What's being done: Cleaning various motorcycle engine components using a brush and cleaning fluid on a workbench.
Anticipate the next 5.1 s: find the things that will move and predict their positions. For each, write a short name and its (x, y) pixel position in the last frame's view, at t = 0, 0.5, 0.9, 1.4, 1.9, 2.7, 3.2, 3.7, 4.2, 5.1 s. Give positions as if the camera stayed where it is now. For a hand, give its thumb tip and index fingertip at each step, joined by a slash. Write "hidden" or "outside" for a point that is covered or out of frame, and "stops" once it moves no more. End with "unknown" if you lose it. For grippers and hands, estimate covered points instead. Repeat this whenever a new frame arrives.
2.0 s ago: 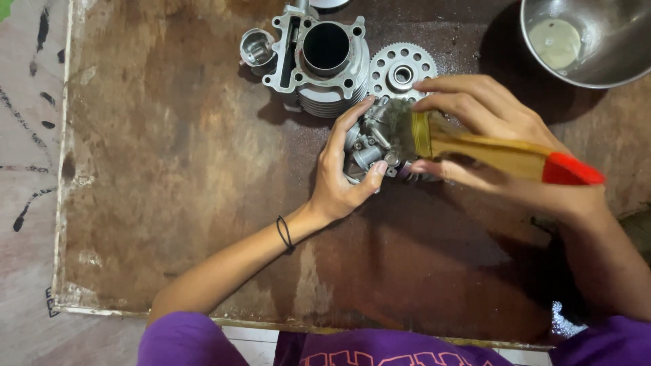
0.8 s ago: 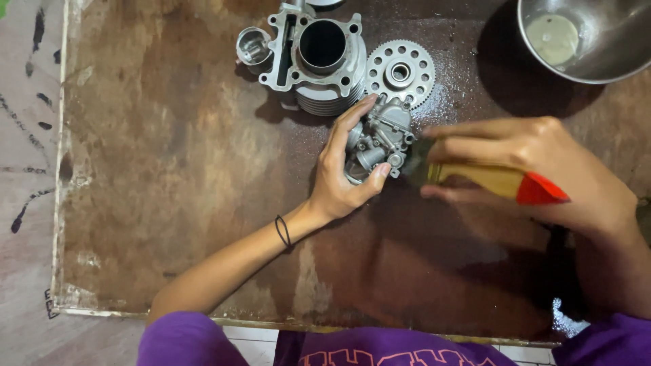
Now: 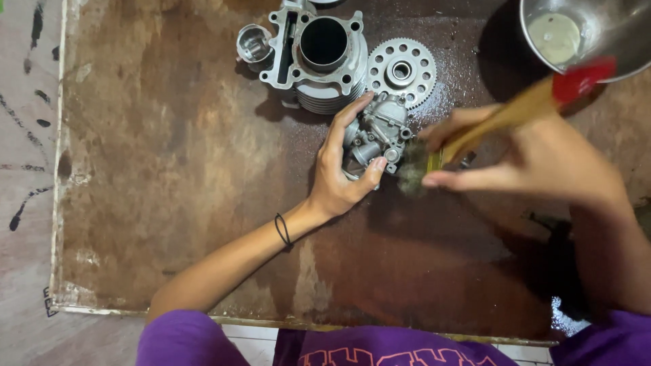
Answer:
wooden paintbrush with red tip: (498, 122) (510, 89) (517, 82) (512, 73) (508, 75) (513, 74) (505, 64) (503, 69) (502, 67) (514, 70)
right hand: (442, 184)/(428, 141) (447, 153)/(446, 124) (445, 144)/(455, 114) (442, 129)/(455, 97) (445, 142)/(442, 113) (452, 140)/(452, 118) (443, 120)/(455, 95) (446, 119)/(461, 91) (447, 123)/(460, 99) (442, 128)/(455, 95)

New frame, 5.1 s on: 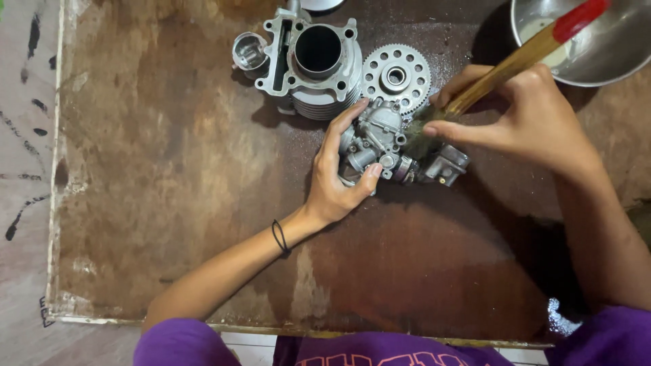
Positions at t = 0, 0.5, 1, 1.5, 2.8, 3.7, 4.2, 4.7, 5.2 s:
wooden paintbrush with red tip: (500, 74) (495, 83) (504, 90) (502, 97) (491, 116) (497, 102) (489, 129) (488, 144) (515, 115)
right hand: (432, 132)/(444, 99) (432, 129)/(451, 100) (431, 146)/(444, 109) (431, 155)/(439, 118) (429, 170)/(429, 131) (433, 172)/(429, 139) (437, 189)/(424, 145) (432, 220)/(414, 175) (434, 159)/(433, 129)

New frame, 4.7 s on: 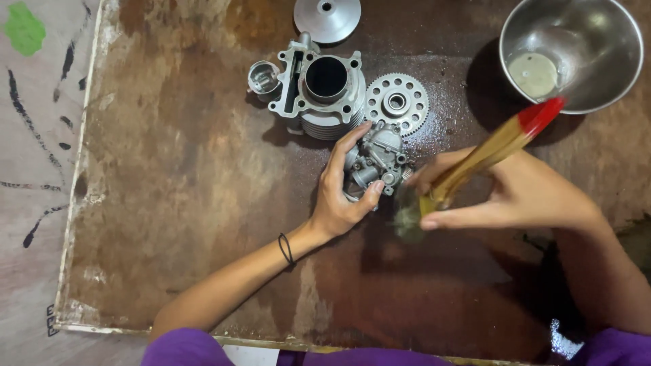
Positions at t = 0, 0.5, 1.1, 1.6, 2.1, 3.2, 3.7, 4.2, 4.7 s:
wooden paintbrush with red tip: (478, 163) (501, 137) (515, 125) (591, 22) (560, 111) (479, 203) (455, 203) (466, 219) (454, 206)
grey metal carburetor: (384, 167) (384, 170) (387, 169) (388, 168) (400, 176) (384, 176) (378, 176) (382, 176) (374, 178)
left hand: (379, 184)/(362, 126) (380, 186)/(364, 127) (377, 183)/(361, 127) (375, 182)/(356, 124) (378, 169)/(373, 113) (421, 97)/(438, 107) (419, 96)/(435, 100) stops
right hand: (430, 231)/(413, 191) (431, 175)/(429, 149) (452, 167)/(443, 130) (540, 59)/(577, 43) (472, 159)/(468, 115) (437, 229)/(437, 205) (422, 207)/(420, 186) (418, 239)/(422, 215) (410, 211)/(416, 185)

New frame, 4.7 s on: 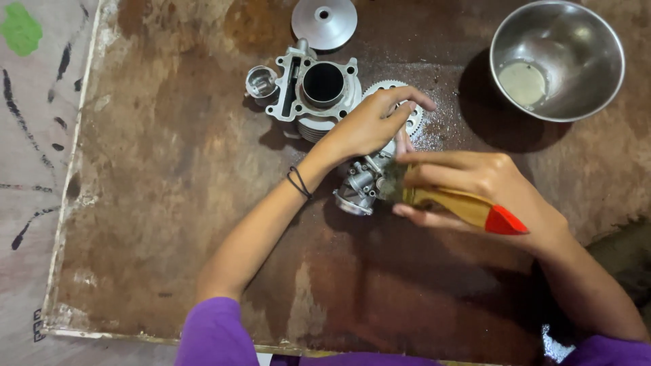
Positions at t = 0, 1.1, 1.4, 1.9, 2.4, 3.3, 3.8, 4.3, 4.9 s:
wooden paintbrush with red tip: (453, 202) (454, 205) (455, 205) (467, 191) (454, 209) (474, 177) (468, 179) (466, 169) (500, 133)
right hand: (409, 207)/(415, 182) (422, 222)/(424, 195) (420, 239)/(414, 215) (412, 196)/(416, 172) (401, 218)/(406, 194) (415, 199)/(421, 173) (419, 206)/(421, 176) (416, 210)/(414, 175) (441, 187)/(439, 155)

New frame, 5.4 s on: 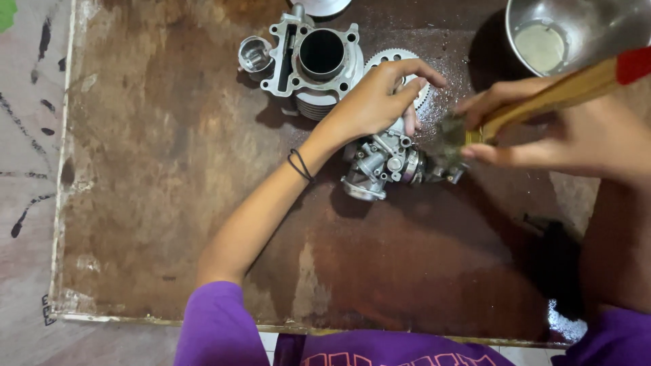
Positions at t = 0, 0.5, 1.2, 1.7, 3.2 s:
wooden paintbrush with red tip: (544, 102) (553, 160) (555, 176) (562, 136) (591, 150)
grey metal carburetor: (391, 161) (388, 165) (386, 166) (392, 161) (417, 148)
left hand: (427, 82)/(443, 86) (428, 87)/(444, 89) (424, 93)/(436, 91) (404, 91)/(412, 89) (454, 145)/(475, 73)
right hand: (474, 161)/(470, 132) (504, 189)/(492, 174) (506, 185)/(490, 176) (496, 152)/(479, 136) (542, 149)/(526, 117)

